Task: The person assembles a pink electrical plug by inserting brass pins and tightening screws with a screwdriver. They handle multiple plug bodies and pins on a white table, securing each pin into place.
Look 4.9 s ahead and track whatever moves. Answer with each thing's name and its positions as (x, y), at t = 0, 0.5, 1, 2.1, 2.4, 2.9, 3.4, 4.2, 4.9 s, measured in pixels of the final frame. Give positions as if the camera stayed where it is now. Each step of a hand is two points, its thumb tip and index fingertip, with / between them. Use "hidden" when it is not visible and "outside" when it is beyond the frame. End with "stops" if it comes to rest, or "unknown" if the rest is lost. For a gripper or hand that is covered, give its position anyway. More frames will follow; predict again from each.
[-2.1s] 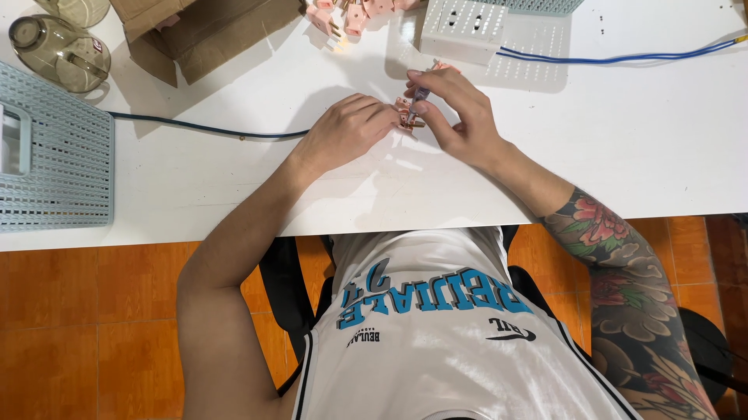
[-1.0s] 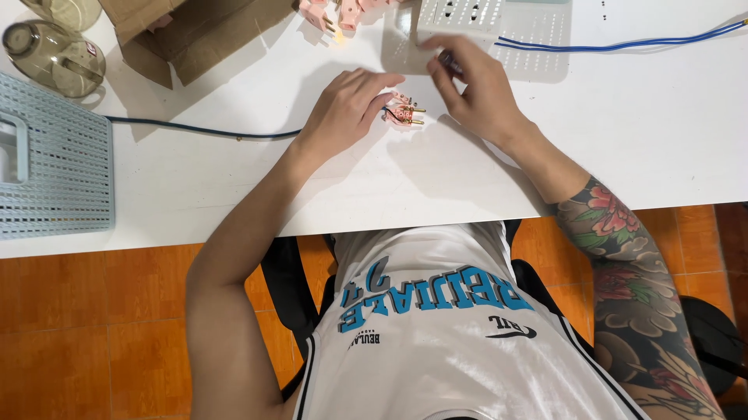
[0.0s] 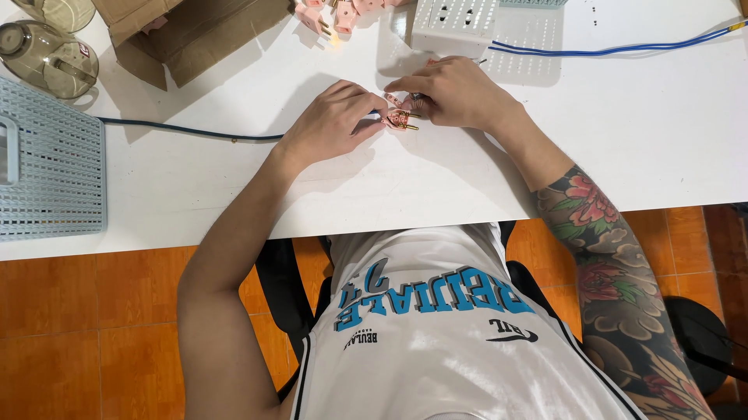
clear-handled screwdriver: (418, 102) (424, 98) (429, 94) (437, 66) (427, 73) (423, 76) (415, 84) (410, 84) (409, 87)
left hand: (384, 121)/(380, 113) (383, 120)/(380, 116) (383, 115)/(384, 111) (401, 117)/(403, 102) stops
right hand: (402, 107)/(391, 91) (414, 103)/(386, 98) (407, 109)/(406, 91) (423, 75)/(417, 54) (426, 75)/(424, 51) (418, 81)/(421, 61) (406, 92)/(406, 54) (405, 85)/(400, 62) (417, 79)/(396, 66)

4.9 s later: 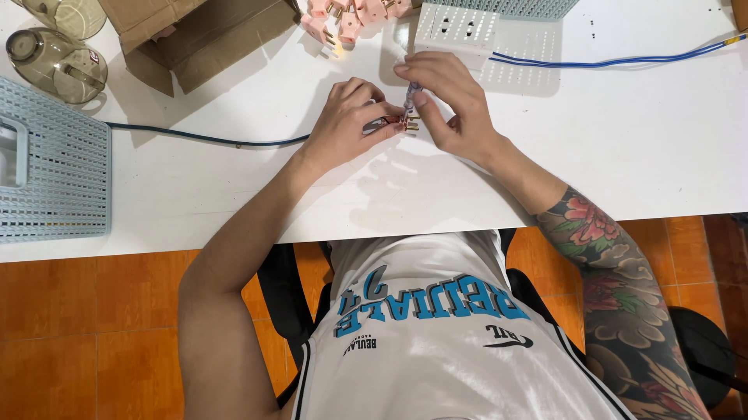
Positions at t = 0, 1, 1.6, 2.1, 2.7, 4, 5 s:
pink plug body with brass pins: (402, 123) (400, 124) (402, 122) (402, 121) (398, 123) (393, 102) (390, 102)
clear-handled screwdriver: hidden hidden (414, 120) (442, 113) (507, 71) (424, 95) (402, 92)
left hand: (403, 128)/(403, 113) (402, 128)/(401, 116) (402, 129)/(397, 118) (401, 127)/(399, 117) (395, 133)/(395, 114) (375, 99)/(379, 81) (372, 101)/(379, 83)
right hand: (420, 89)/(399, 76) (413, 97)/(395, 78) (409, 100)/(395, 84) (410, 99)/(407, 79) (434, 70)/(458, 59) (422, 97)/(420, 87) (436, 86)/(452, 77)

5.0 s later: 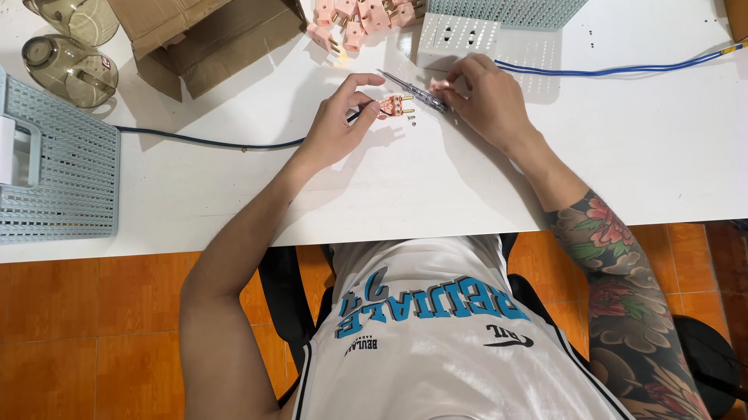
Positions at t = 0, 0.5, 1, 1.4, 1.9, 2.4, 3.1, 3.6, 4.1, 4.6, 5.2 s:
pink plug body with brass pins: (393, 106) (399, 117) (398, 117) (397, 118) (396, 116) (399, 112) (400, 105) (381, 86) (384, 93) (391, 108) (397, 102)
pink plug cover: (439, 85) (416, 93) (399, 114) (398, 115) (397, 114) (400, 111) (400, 102) (381, 86) (384, 93) (391, 108) (397, 101)
left hand: (375, 104)/(382, 87) (383, 118)/(385, 91) (382, 112)/(380, 89) (385, 114)/(391, 96) (381, 112)/(387, 93) (381, 111)/(385, 92) (391, 116)/(389, 96) (372, 95)/(372, 80) (375, 99)/(376, 89) (394, 114)/(395, 97) (392, 111)/(396, 92)
right hand: (437, 91)/(454, 83) (417, 99)/(407, 82) (402, 125)/(390, 103) (398, 130)/(390, 109) (395, 128)/(388, 105) (400, 124)/(399, 98) (400, 114)/(399, 97) (414, 107)/(415, 103) (413, 121)/(412, 118) (400, 113)/(406, 107) (401, 112)/(401, 96)

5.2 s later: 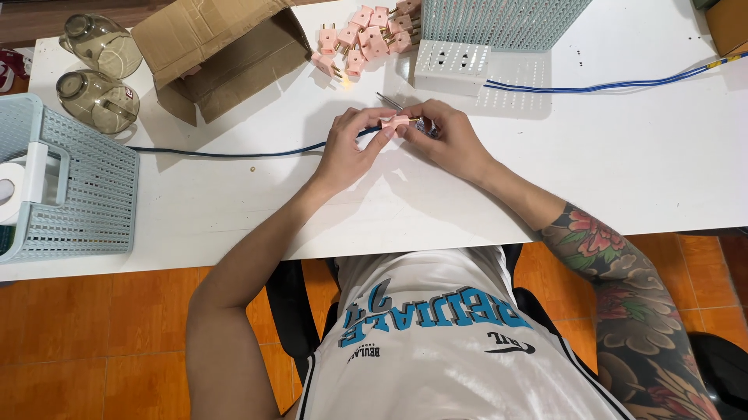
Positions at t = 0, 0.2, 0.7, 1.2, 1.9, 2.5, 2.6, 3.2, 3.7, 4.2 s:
pink plug body with brass pins: (396, 123) (396, 126) (382, 111) (376, 102) (392, 122) (389, 121) (389, 118) (389, 112) (391, 115) (390, 122)
pink plug cover: (396, 121) (396, 126) (382, 111) (376, 102) (392, 122) (389, 123) (389, 120) (390, 114) (391, 116) (390, 122)
left hand: (392, 131)/(395, 113) (397, 137)/(400, 114) (385, 123)/(384, 105) (368, 110)/(373, 98) (385, 124)/(397, 122) (384, 121)/(398, 117) (383, 119)/(398, 115) (385, 121)/(393, 113) (384, 124)/(391, 117) (388, 126)/(393, 120)
right hand: (400, 131)/(401, 117) (403, 128)/(402, 121) (408, 119)/(406, 111) (407, 134)/(409, 131) (394, 130)/(395, 124) (399, 126)/(394, 121) (394, 127)/(390, 120) (395, 120)/(397, 117) stops

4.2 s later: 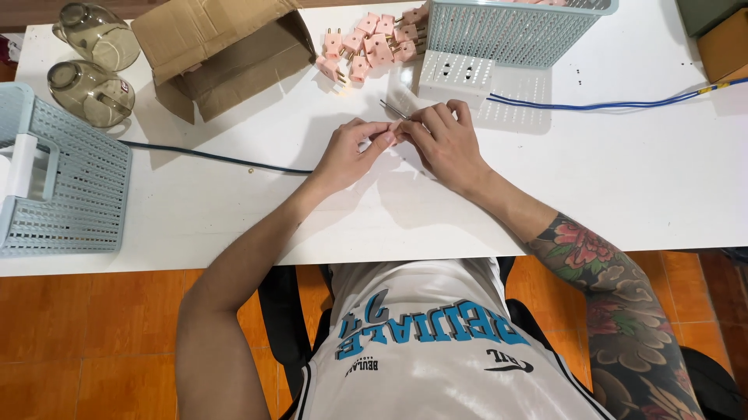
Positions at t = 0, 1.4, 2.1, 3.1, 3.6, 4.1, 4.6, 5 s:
pink plug body with brass pins: (395, 131) (386, 118) (364, 96) (369, 96) (378, 102) (382, 104) stops
clear-handled screwdriver: (394, 110) (418, 125) stops
pink plug cover: (395, 131) (387, 120) (364, 98) (370, 98) (379, 103) (384, 105) stops
small metal screw: hidden (386, 125) (364, 100) hidden hidden hidden hidden hidden
left hand: (393, 134)/(397, 128) (378, 120)/(388, 118) (356, 102)/(366, 96) (363, 107)/(366, 97) (375, 118)/(367, 116) (378, 121)/(370, 119) stops
right hand: (400, 130)/(406, 129) (420, 135)/(430, 121) (421, 134)/(419, 123) (416, 138)/(416, 126) (423, 124)/(414, 124) (424, 121)/(413, 118) (417, 126)/(416, 129) (422, 117)/(414, 130)

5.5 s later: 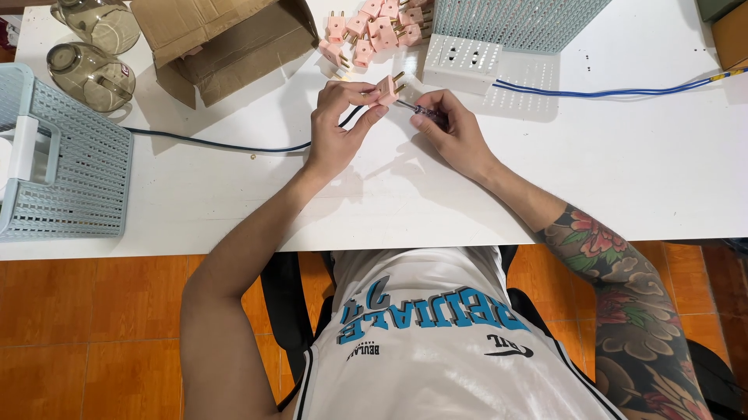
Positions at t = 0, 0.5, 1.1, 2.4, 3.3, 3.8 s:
clear-handled screwdriver: (421, 111) (422, 111) (422, 109) (414, 112) (412, 129) (425, 101)
left hand: (383, 108)/(376, 101) (382, 106)/(375, 101) (383, 107)/(378, 100) (379, 104)/(373, 97) (373, 108)/(368, 103) (372, 101)/(366, 90)
right hand: (413, 117)/(416, 108) (414, 121)/(420, 110) (417, 114)/(419, 109) (414, 117)/(412, 119) (417, 122)/(410, 144) (429, 105)/(428, 94)

